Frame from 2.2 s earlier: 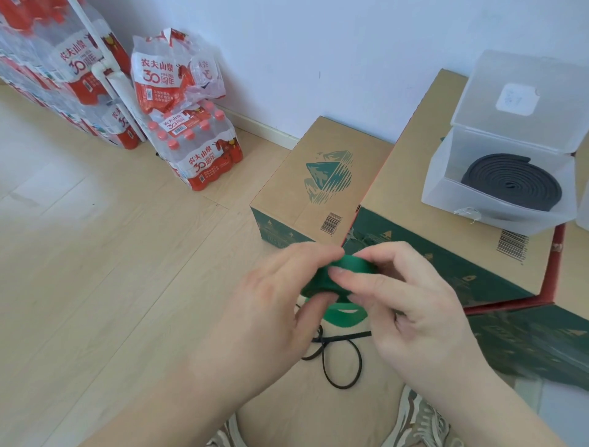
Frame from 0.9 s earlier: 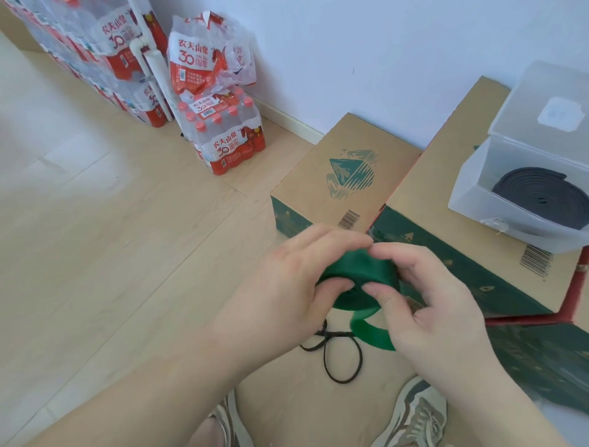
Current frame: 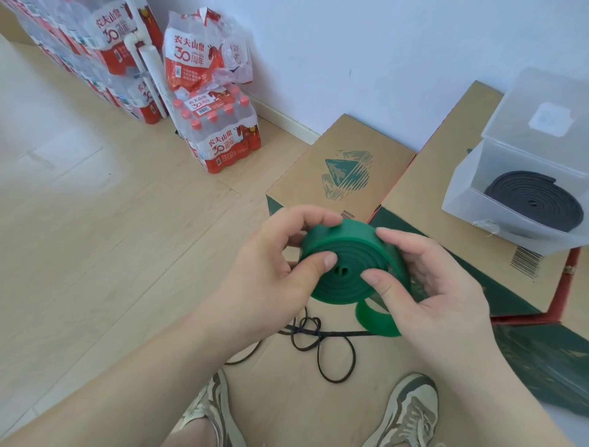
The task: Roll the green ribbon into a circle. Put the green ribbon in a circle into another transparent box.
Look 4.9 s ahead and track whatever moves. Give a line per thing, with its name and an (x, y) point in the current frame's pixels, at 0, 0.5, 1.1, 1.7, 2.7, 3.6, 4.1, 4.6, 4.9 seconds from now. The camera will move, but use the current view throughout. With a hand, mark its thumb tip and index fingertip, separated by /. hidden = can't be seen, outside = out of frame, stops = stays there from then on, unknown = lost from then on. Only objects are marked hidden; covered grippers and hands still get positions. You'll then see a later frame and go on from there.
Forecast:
green ribbon: (345, 267) (343, 299) (343, 295) (350, 298) (344, 262) outside outside outside outside
left hand: (328, 257)/(341, 225) (340, 293)/(340, 259) (329, 280)/(354, 247) (336, 272)/(353, 253) (321, 241)/(340, 214) outside outside outside outside
right hand: (367, 275)/(378, 234) (361, 289)/(361, 263) (354, 290)/(368, 263) (370, 290)/(373, 260) (366, 274)/(390, 231) outside outside outside outside

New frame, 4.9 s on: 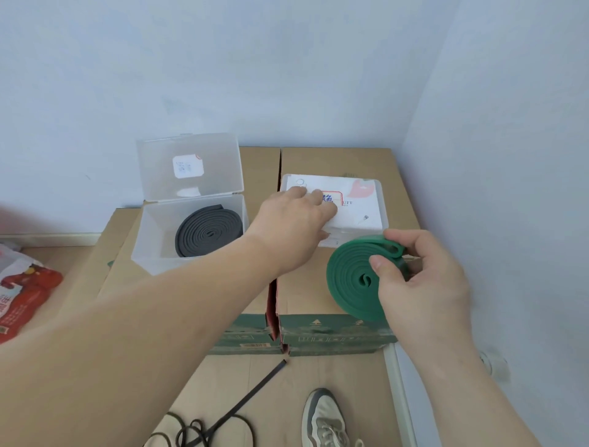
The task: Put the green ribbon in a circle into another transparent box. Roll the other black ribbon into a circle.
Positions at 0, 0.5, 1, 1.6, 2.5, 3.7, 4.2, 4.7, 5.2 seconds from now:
green ribbon: (364, 279) (351, 317) (348, 258) (318, 274) (326, 282) (325, 292) stops
transparent box with white-lined lid: (339, 208) (353, 237) (300, 249) (286, 247) (286, 256) hidden hidden hidden hidden
black ribbon: (210, 429) (210, 429) (210, 429) (210, 429) (210, 429) (210, 429) (210, 429) (195, 446) outside
left hand: (325, 228)/(322, 210) (328, 232)/(316, 226) (295, 181)/(305, 164) (308, 318)/(301, 241) (321, 295)/(327, 265) outside/(113, 434) outside outside outside
right hand: (375, 257)/(383, 236) (351, 288)/(345, 266) (369, 235)/(382, 214) (330, 246)/(333, 230) (342, 275)/(344, 260) outside/(153, 431) (169, 446)/(178, 443) (183, 417)/(189, 420) outside

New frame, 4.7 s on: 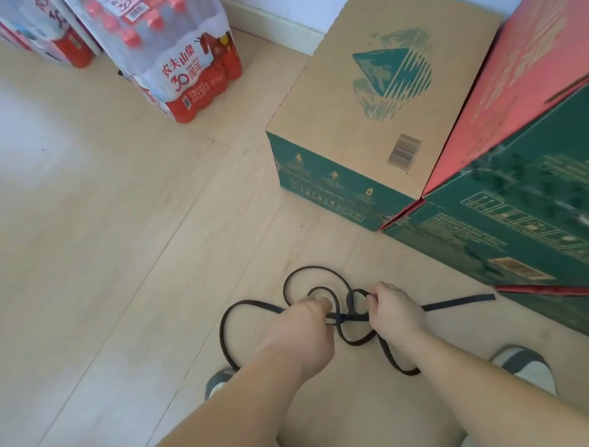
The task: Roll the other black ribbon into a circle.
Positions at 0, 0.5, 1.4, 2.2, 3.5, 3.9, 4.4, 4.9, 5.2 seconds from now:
black ribbon: (348, 317) (381, 305) hidden hidden hidden hidden hidden hidden hidden
left hand: (326, 322)/(326, 313) (455, 413)/(377, 234) unknown
right hand: (371, 293)/(374, 299) (478, 274)/(512, 291) unknown

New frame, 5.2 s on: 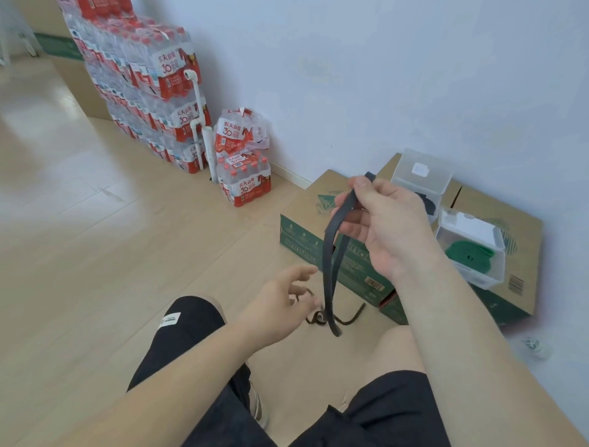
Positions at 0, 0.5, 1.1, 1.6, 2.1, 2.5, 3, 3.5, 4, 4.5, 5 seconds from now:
black ribbon: (329, 258) (333, 263) (330, 270) (316, 269) (331, 277) (320, 289) (328, 272) (320, 300) (311, 319) (312, 324) (314, 332)
left hand: (318, 295)/(319, 272) (345, 271)/(338, 258) (361, 161)/(351, 186) (319, 274)/(322, 284) (312, 204)/(320, 211) (317, 292)/(324, 295) (299, 206)/(305, 223) (326, 293)/(320, 274) (323, 273)/(330, 278) (302, 268)/(322, 248) (304, 265)/(312, 245)
right hand: (357, 182)/(347, 188) (372, 182)/(361, 194) (333, 265)/(320, 260) (358, 183)/(340, 188) (337, 248)/(324, 249) (351, 196)/(336, 207) (320, 275)/(310, 286) (322, 226)/(309, 241) (345, 253)/(339, 259) (339, 255)/(331, 253) (336, 264)/(325, 260)

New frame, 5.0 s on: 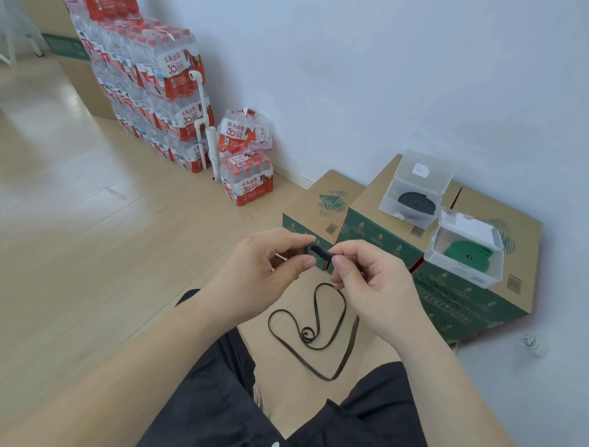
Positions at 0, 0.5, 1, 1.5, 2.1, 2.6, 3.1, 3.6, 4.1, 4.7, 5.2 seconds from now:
black ribbon: (318, 323) (315, 322) (317, 319) (319, 302) (299, 286) (298, 283) (292, 281) (288, 278) (288, 273) (281, 269) (287, 275)
left hand: (308, 258)/(316, 240) (306, 257)/(312, 251) (307, 270)/(289, 277) (305, 243)/(312, 216) (298, 231)/(285, 231) (280, 210)/(285, 191) (283, 212)/(285, 182) (286, 217)/(272, 214) (276, 207)/(277, 182) (271, 214)/(259, 185) (275, 218)/(275, 187)
right hand: (339, 259)/(329, 254) (327, 272)/(317, 255) (315, 277)/(312, 270) (319, 247)/(309, 245) (306, 235)/(304, 223) (298, 211)/(306, 197) (302, 213)/(290, 208) (293, 217)/(287, 208) (292, 210)/(300, 196) (289, 209)/(285, 197) (294, 212)/(280, 205)

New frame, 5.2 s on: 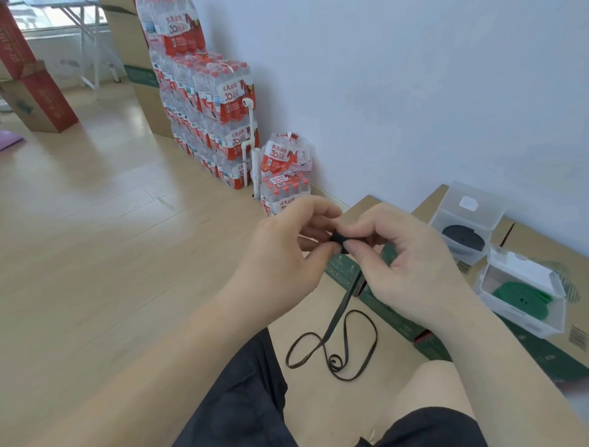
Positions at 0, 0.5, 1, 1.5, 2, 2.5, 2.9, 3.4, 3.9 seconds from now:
black ribbon: (342, 304) (346, 301) (342, 281) (348, 276) (358, 282) (351, 254) (350, 233) (349, 239) (350, 252)
left hand: (332, 247)/(336, 219) (337, 241)/(337, 227) (341, 242)/(333, 229) (338, 238)/(333, 222) (339, 250)/(341, 227) (335, 253)/(337, 228) (340, 247)/(332, 231) (334, 239)/(338, 224) (334, 252)/(343, 226)
right hand: (352, 243)/(342, 236) (359, 236)/(344, 218) (360, 239)/(367, 225) (360, 242)/(367, 220) (367, 236)/(347, 232) (368, 244)/(343, 234) (356, 248)/(367, 230) (364, 242)/(363, 225) (367, 244)/(347, 238)

